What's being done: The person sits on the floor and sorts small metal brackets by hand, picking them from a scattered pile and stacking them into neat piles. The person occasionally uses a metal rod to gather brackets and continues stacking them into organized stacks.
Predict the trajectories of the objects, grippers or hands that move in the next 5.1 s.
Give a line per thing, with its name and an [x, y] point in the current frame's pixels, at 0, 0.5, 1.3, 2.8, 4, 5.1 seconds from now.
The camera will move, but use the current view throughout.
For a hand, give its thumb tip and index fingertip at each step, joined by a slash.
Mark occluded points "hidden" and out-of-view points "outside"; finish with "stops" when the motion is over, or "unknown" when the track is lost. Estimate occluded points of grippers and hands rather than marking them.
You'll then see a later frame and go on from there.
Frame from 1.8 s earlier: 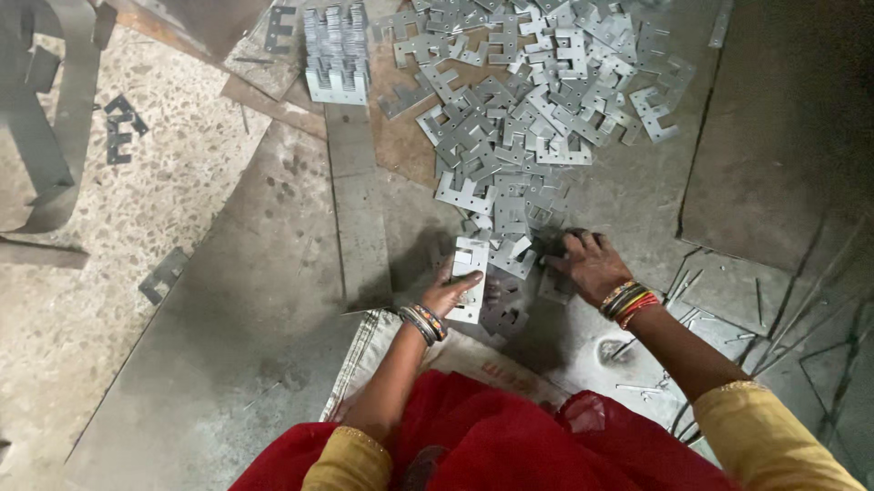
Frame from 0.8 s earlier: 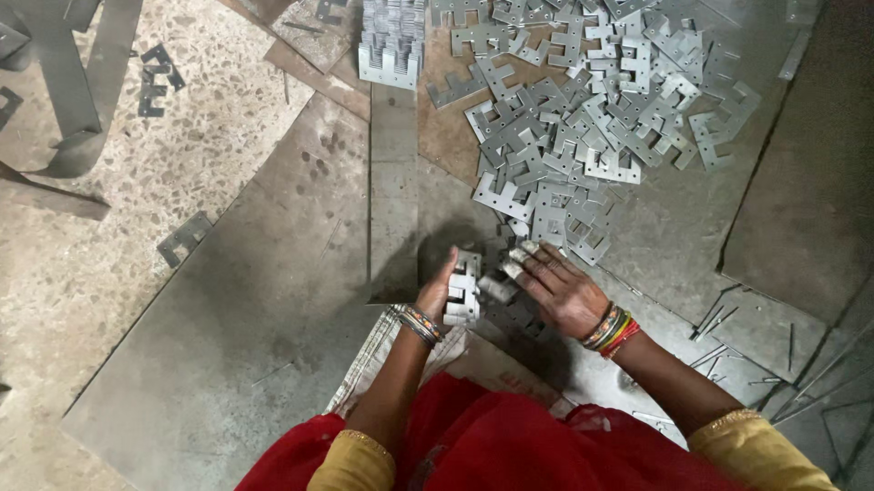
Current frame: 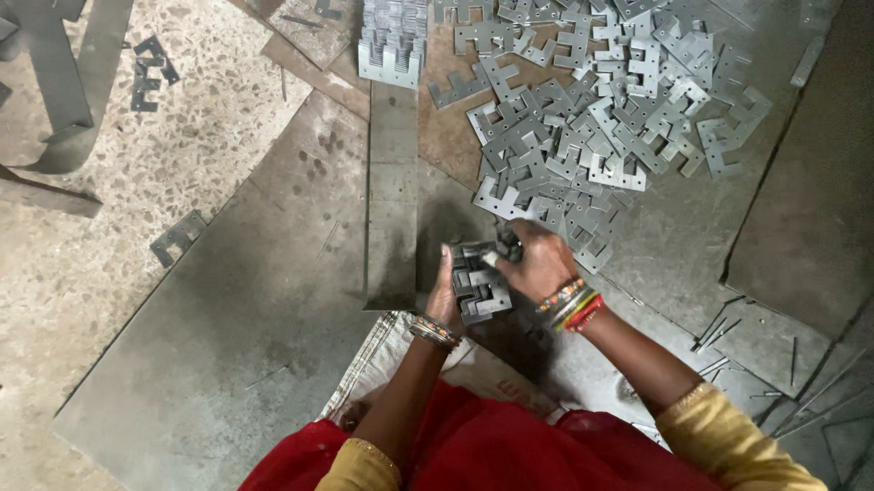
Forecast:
stack of E-shaped metal brackets: [478, 284] [459, 294] [471, 313] [466, 297] [450, 309] [459, 302]
left hand: [441, 247]/[477, 250] [443, 267]/[465, 260] [463, 274]/[488, 283] [429, 260]/[477, 268] [419, 271]/[463, 275] [427, 263]/[463, 253]
right hand: [505, 259]/[512, 233] [520, 231]/[509, 208] [572, 271]/[548, 246] [536, 272]/[533, 246] [500, 277]/[484, 249] [539, 318]/[580, 282]

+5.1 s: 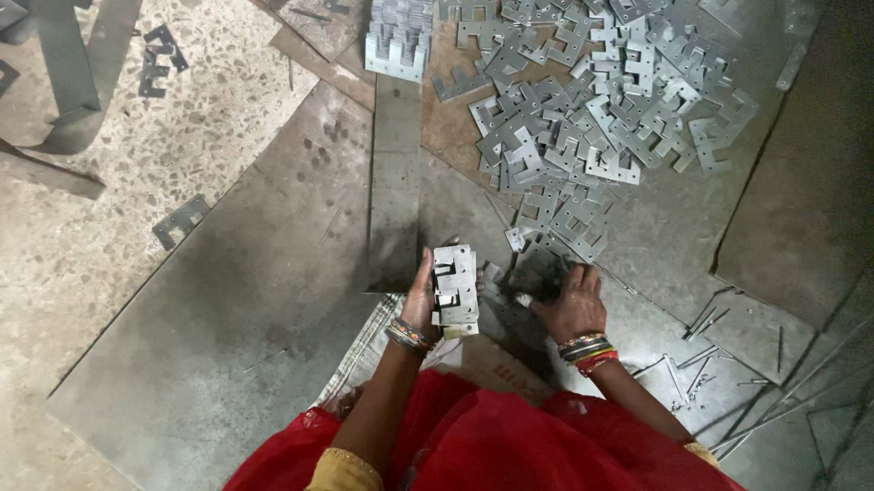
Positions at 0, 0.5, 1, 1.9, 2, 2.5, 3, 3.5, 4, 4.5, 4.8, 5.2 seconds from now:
stack of E-shaped metal brackets: [455, 288] [454, 284] [463, 290] [470, 304] [467, 303] [462, 296] [451, 292] [438, 278] [433, 271] [546, 304] [547, 294] [520, 291]
left hand: [424, 249]/[459, 240] [424, 247]/[466, 248] [437, 252]/[476, 259] [448, 264]/[484, 281] [444, 263]/[481, 281] [436, 259]/[475, 270] [427, 259]/[458, 264] [428, 253]/[445, 250] [420, 252]/[438, 246] [523, 294]/[546, 277] [539, 311]/[550, 258] [496, 271]/[504, 254]
right hand: [533, 305]/[572, 270] [501, 318]/[519, 265] [529, 308]/[540, 274] [533, 282]/[567, 249] [529, 282]/[569, 251] [529, 298]/[548, 245] [518, 279]/[505, 242] [515, 307]/[500, 289] [511, 317]/[494, 292] [547, 329]/[561, 303] [555, 318]/[568, 273] [542, 323]/[545, 270]

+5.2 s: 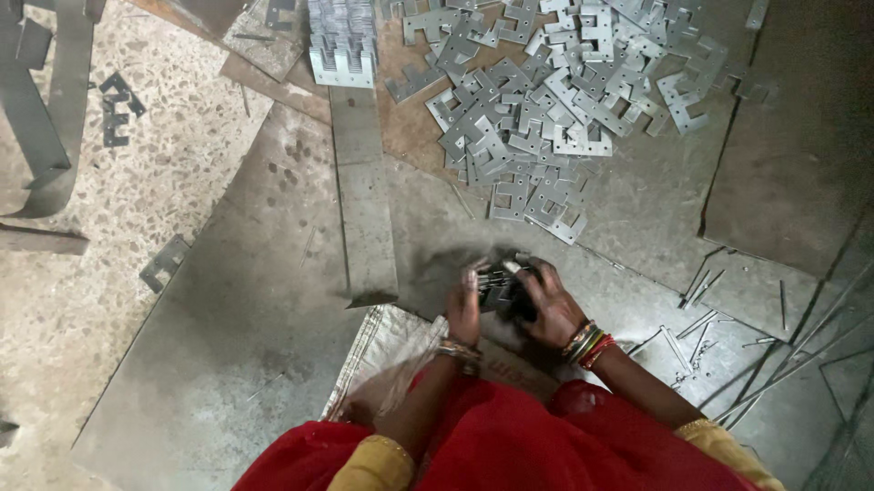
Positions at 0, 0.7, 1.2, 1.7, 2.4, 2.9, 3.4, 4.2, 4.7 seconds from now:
stack of E-shaped metal brackets: [500, 288] [532, 302] [540, 301] [543, 298] [567, 313] [439, 206] [330, 95] [327, 86] [334, 83]
left hand: [471, 272]/[479, 253] [496, 275]/[507, 249] [498, 263]/[510, 244] [510, 266]/[524, 244] [542, 316]/[548, 290] [448, 207]/[440, 196] [351, 128]/[330, 73] [346, 118]/[271, 46] [342, 113]/[279, 50]
right hand: [528, 316]/[521, 263] [541, 329]/[563, 275] [537, 324]/[573, 275] [545, 329]/[571, 273] [555, 335]/[586, 283] [562, 329]/[586, 291] [575, 310]/[591, 279] [374, 113]/[371, 48] [371, 118]/[373, 65]

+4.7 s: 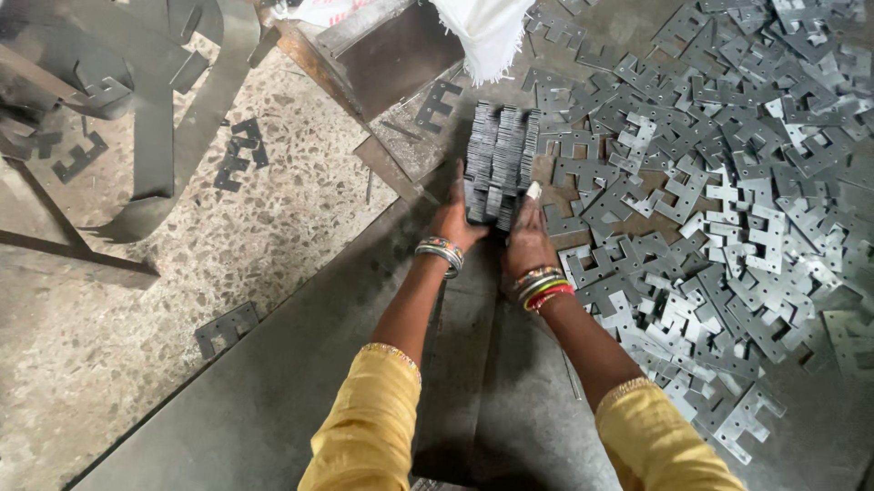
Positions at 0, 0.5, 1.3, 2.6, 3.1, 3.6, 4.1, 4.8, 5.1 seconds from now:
stack of E-shaped metal brackets: hidden hidden hidden [658, 408] [553, 408] [521, 385] [505, 381] [543, 402] [559, 402]
bunch of loose metal brackets: [608, 280] [630, 289] [636, 367] [735, 436] stops
left hand: [488, 233]/[451, 161] [555, 256]/[540, 200] [560, 312]/[560, 312] [625, 416]/[619, 405] [556, 395]/[561, 395] [510, 370]/[526, 365] [505, 362]/[507, 355] [537, 381]/[549, 375] [524, 367]/[557, 380]
right hand: [511, 241]/[535, 196] [608, 275]/[638, 231] [644, 383]/[659, 342] [677, 430]/[667, 407] [658, 414]/[652, 376] [599, 317]/[602, 311] [569, 342]/[564, 322] [613, 317]/[618, 299] [673, 401]/[639, 369]

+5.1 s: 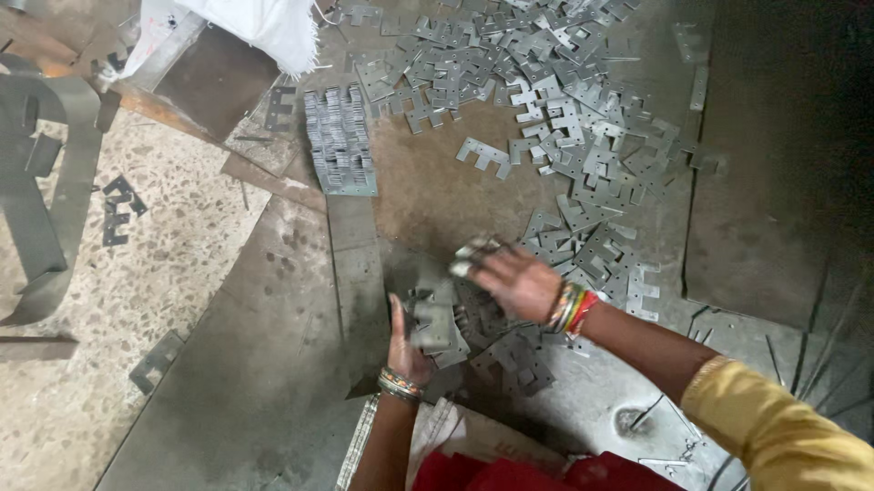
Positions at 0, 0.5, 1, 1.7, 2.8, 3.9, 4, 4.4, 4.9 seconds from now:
stack of E-shaped metal brackets: [434, 321] [494, 320] [519, 321] [519, 322] [509, 322] [496, 339] [498, 338] [503, 335] [507, 340]
left hand: [393, 303]/[430, 304] [486, 304]/[494, 296] [510, 313]/[518, 307] [499, 295]/[518, 298] [501, 294]/[522, 297] [464, 302]/[505, 307] [471, 306]/[506, 311] [495, 307]/[516, 314] [502, 313]/[517, 315]
right hand: [508, 278]/[468, 263] [617, 263]/[603, 248] [611, 272]/[583, 253] [576, 298]/[570, 276] [592, 283]/[573, 271] [594, 285]/[583, 265] [587, 288]/[580, 269] [565, 316]/[578, 301] [589, 298]/[602, 281]

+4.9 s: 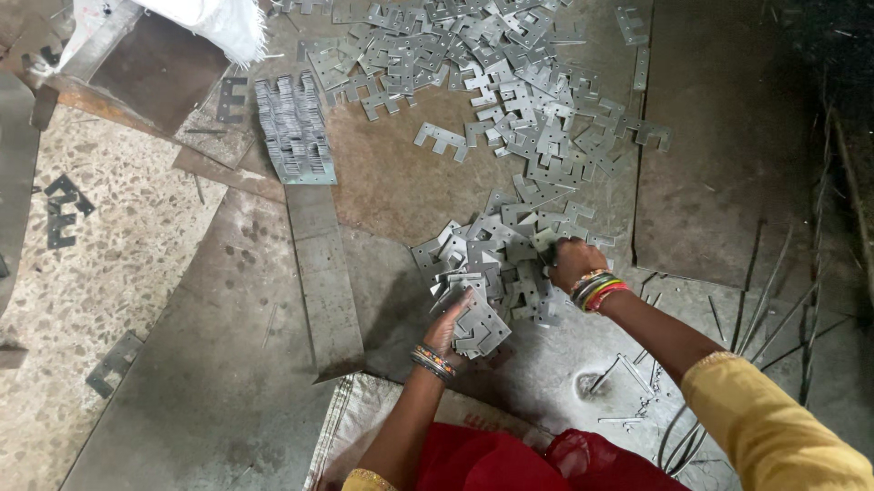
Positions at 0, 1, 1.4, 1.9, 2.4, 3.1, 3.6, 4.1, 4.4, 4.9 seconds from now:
stack of E-shaped metal brackets: [472, 316] [439, 321] [439, 319] [415, 340] [430, 348] [423, 348] [414, 348] [411, 344] stops
left hand: [467, 290]/[482, 291] [424, 303]/[441, 299] [422, 294]/[443, 291] [405, 321]/[419, 319] [399, 315]/[426, 314] [397, 329]/[415, 325] [389, 328]/[405, 317] [372, 320]/[406, 315] [405, 326]/[423, 318] [396, 317]/[422, 312]
right hand: [550, 271]/[562, 254] [499, 231]/[492, 212] [486, 279]/[479, 249] [500, 316]/[496, 294] [471, 330]/[453, 330] [500, 335]/[501, 299] [468, 311]/[448, 292] [493, 305]/[449, 289] [497, 277]/[478, 271] [507, 267]/[475, 273]

